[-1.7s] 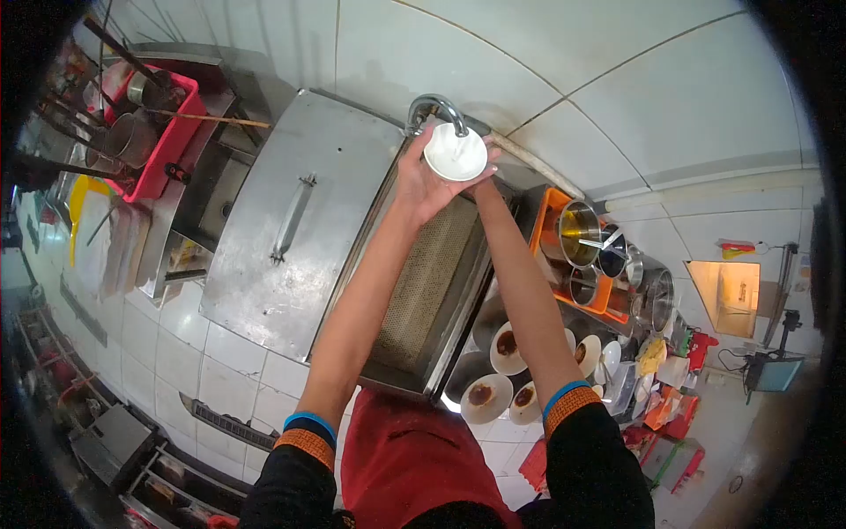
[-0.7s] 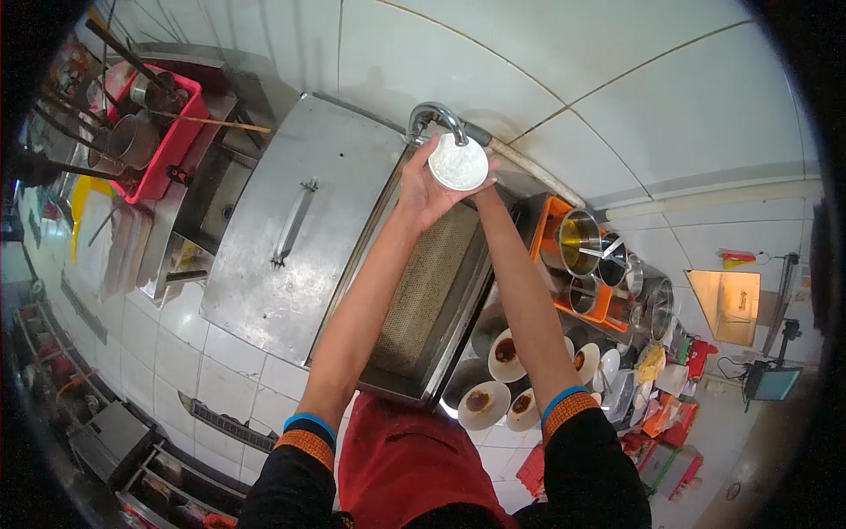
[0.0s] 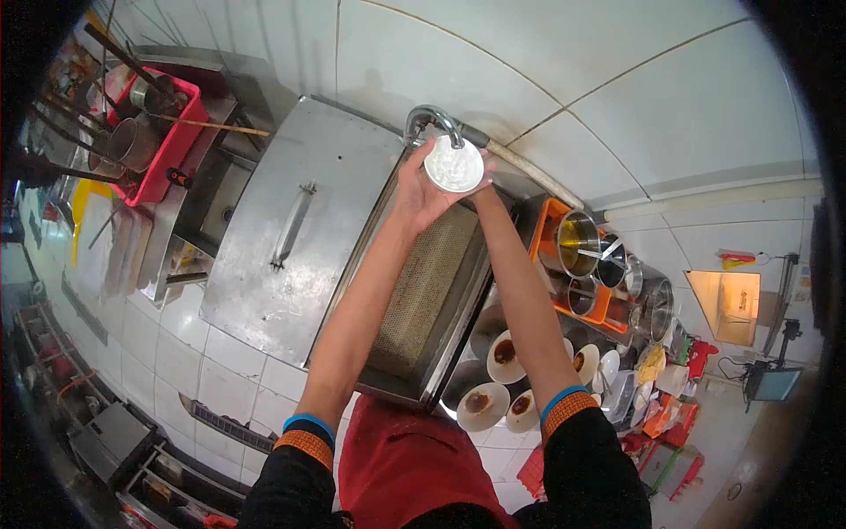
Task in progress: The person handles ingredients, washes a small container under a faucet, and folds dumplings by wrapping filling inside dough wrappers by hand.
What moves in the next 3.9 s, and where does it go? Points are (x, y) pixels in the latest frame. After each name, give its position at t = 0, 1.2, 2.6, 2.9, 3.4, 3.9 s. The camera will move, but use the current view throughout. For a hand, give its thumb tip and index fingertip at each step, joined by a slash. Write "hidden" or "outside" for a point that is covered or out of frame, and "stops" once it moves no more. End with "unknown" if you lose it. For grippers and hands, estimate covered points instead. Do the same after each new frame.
small white cup: (453, 164) (430, 184) (500, 410) (536, 453) (609, 461) (642, 442)
left hand: (428, 135)/(469, 140) (411, 159)/(447, 163) (510, 420)/(525, 395) (547, 459)/(553, 446) (617, 452)/(613, 451) (643, 425)/(639, 429)
right hand: (486, 153)/(436, 138) (474, 178)/(465, 174) (528, 471)/(524, 465) (547, 503)/(547, 498) (602, 482)/(630, 470) (638, 449)/(655, 440)

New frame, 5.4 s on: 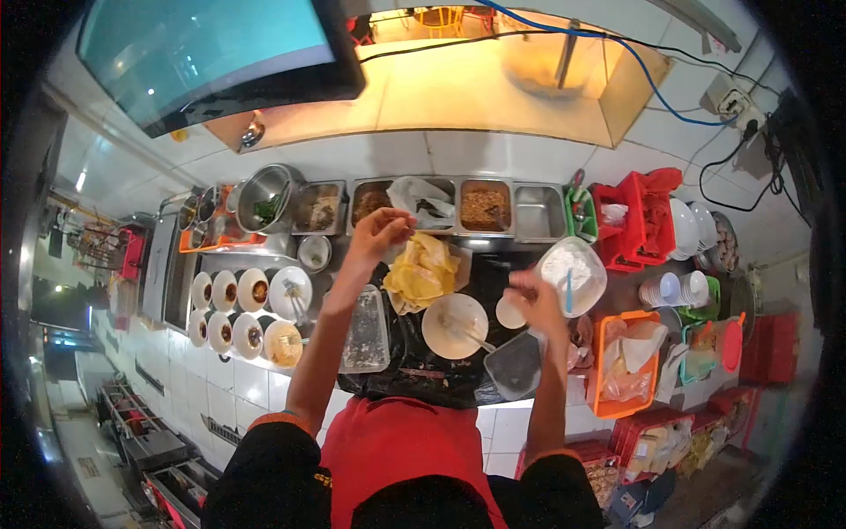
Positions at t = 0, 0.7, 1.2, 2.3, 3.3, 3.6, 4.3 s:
large translucent tub of yellow wrappers: (555, 63) (542, 57) (528, 163) (523, 451) hidden hidden hidden
left hand: (400, 220)/(408, 216) (439, 393)/(442, 384) (370, 440)/(368, 426) (369, 468)/(367, 464) (362, 516)/(360, 501) (342, 493)/(356, 489) (432, 457)/(430, 438)
right hand: (507, 300)/(514, 277) (610, 28)/(602, 27) (650, 167)/(646, 165) (530, 475)/(530, 474) (512, 389)/(509, 386) (494, 466)/(496, 469) (581, 347)/(585, 338)

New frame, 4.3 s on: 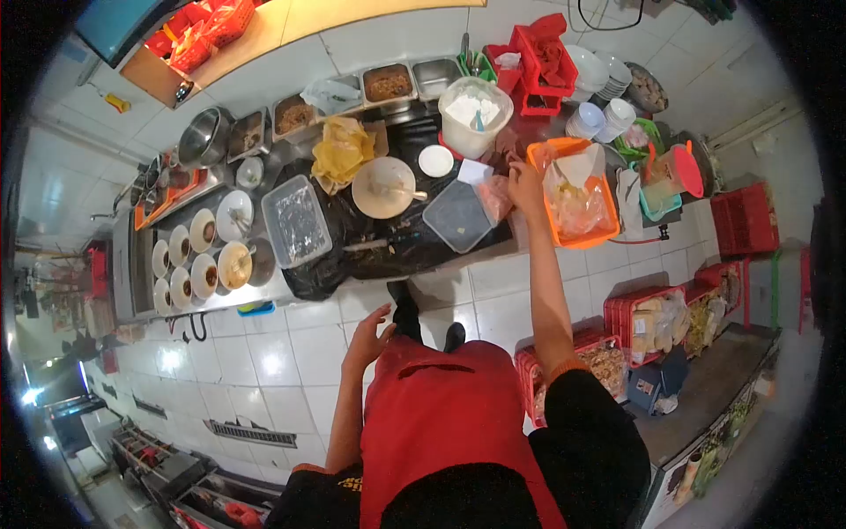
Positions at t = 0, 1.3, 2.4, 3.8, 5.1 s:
brown cloth: (509, 153) (544, 185) (507, 182) stops
left hand: (394, 326)/(387, 305) (490, 153)/(516, 157) (419, 233)/(409, 219) (288, 199)/(292, 192) (314, 139)/(319, 146)
right hand: (511, 169)/(513, 162) (503, 179)/(508, 157) (520, 185)/(516, 165) (328, 160)/(328, 152) (344, 158)/(340, 147)

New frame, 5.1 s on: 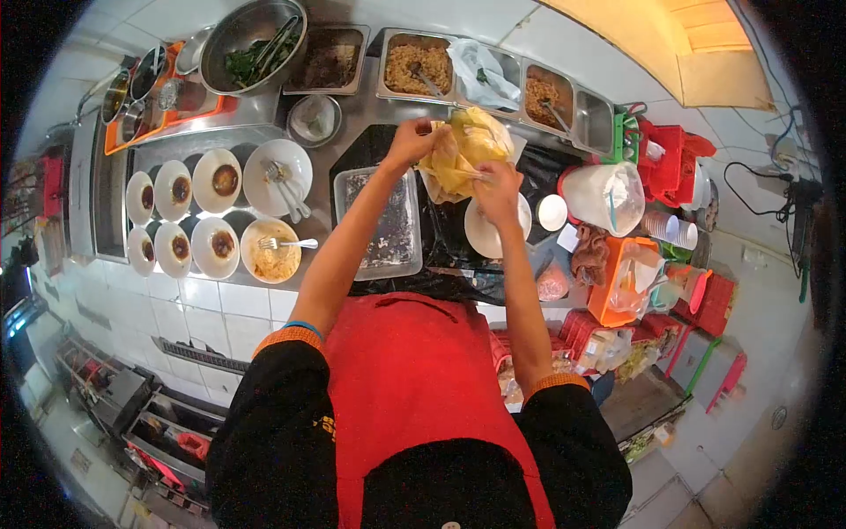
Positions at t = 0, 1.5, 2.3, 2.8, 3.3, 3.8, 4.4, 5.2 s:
small white cup: (551, 213) (551, 213) (552, 205) (525, 221) (490, 229) (497, 228) (478, 253) (465, 257)
white bowl with a fork: (494, 226) (494, 226) (494, 226) (494, 226) (494, 226) (498, 225) (478, 248) (462, 272)
handful of yellow dough wrappers: (463, 152) (391, 264) hidden hidden (351, 276) (354, 274) (347, 281) (346, 286)
left hand: (448, 129)/(444, 135) (376, 200)/(443, 211) unknown
right hand: (481, 179)/(484, 165) (415, 262)/(420, 247) (538, 206)/(568, 196) (509, 228)/(541, 204) (475, 238)/(502, 213) (526, 212)/(538, 203) (504, 221)/(497, 211) (481, 153)/(483, 138)

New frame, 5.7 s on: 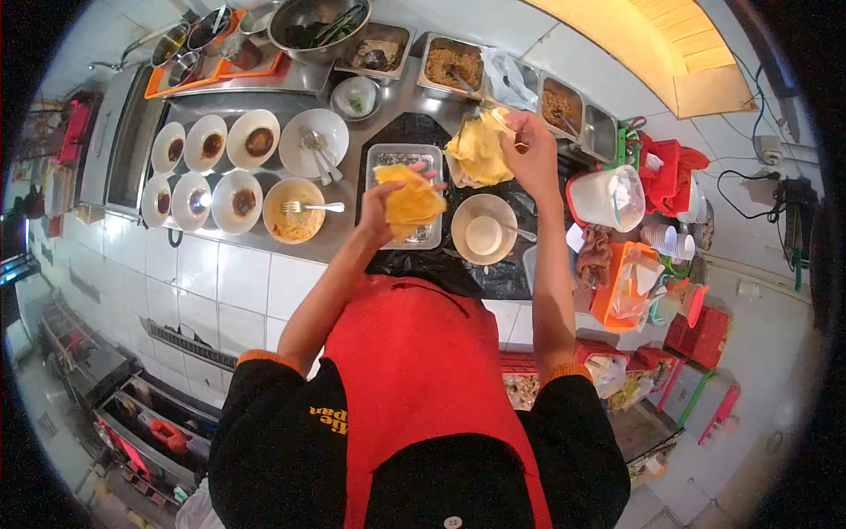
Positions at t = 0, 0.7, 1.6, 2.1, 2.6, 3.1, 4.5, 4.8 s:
handful of yellow dough wrappers: (410, 200) (436, 209) (425, 214) (401, 203) (390, 193) (437, 171) (384, 216) (381, 217)
left hand: (401, 181)/(425, 163) (407, 168)/(459, 164) (394, 176)/(447, 171) (388, 179)/(408, 165) (368, 171)/(394, 158) (405, 148)/(437, 151) (370, 185)/(388, 185) (356, 189)/(386, 179)
right hand: (503, 135)/(510, 123) (461, 209)/(467, 196) (450, 209)/(452, 201) (512, 137)/(525, 134) (500, 125)/(508, 115) (462, 164)/(466, 146) (482, 221)/(487, 202) (473, 258)/(482, 246)

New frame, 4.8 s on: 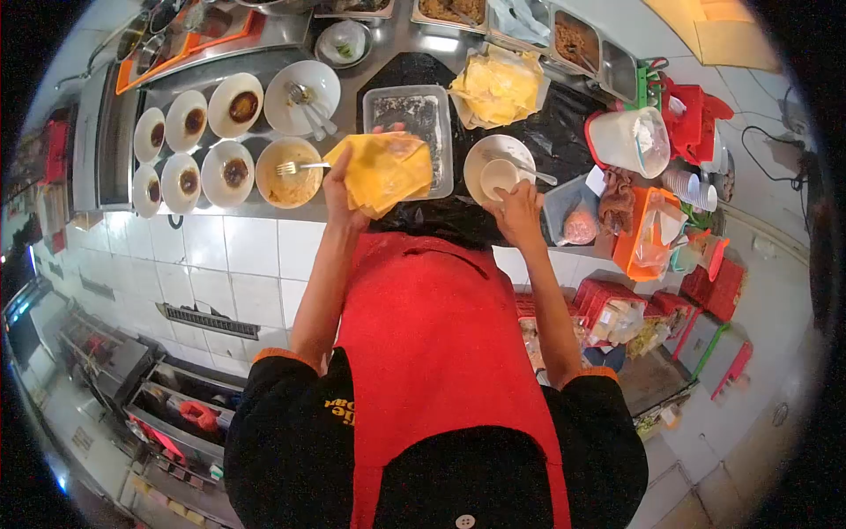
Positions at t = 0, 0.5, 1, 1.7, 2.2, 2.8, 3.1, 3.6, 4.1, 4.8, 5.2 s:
handful of yellow dough wrappers: (383, 171) (421, 175) (420, 173) (423, 174) (418, 193) (339, 213) (342, 198) (384, 173) (402, 174) (404, 188) (335, 212)
folded yellow dumpling wrapper: hidden hidden hidden (424, 141) (421, 163) (387, 133) (385, 126) (390, 121) stops
left hand: (350, 143)/(384, 127) (404, 143)/(439, 133) (439, 160)/(436, 148) (429, 147)/(437, 143) (424, 167)/(424, 151) (293, 193)/(321, 174) (296, 182)/(332, 155) (368, 147)/(386, 134) (417, 165)/(411, 152) (400, 164)/(401, 154) (293, 189)/(313, 175)
right hand: (489, 206)/(498, 191) (454, 162)/(462, 141) (451, 161)/(459, 136) (462, 167)/(470, 145) (436, 168)/(438, 138) (387, 118)/(381, 109) (388, 107)/(390, 100) (402, 159)/(399, 141) (431, 168)/(421, 139) (422, 164)/(420, 150) (407, 138)/(400, 126)

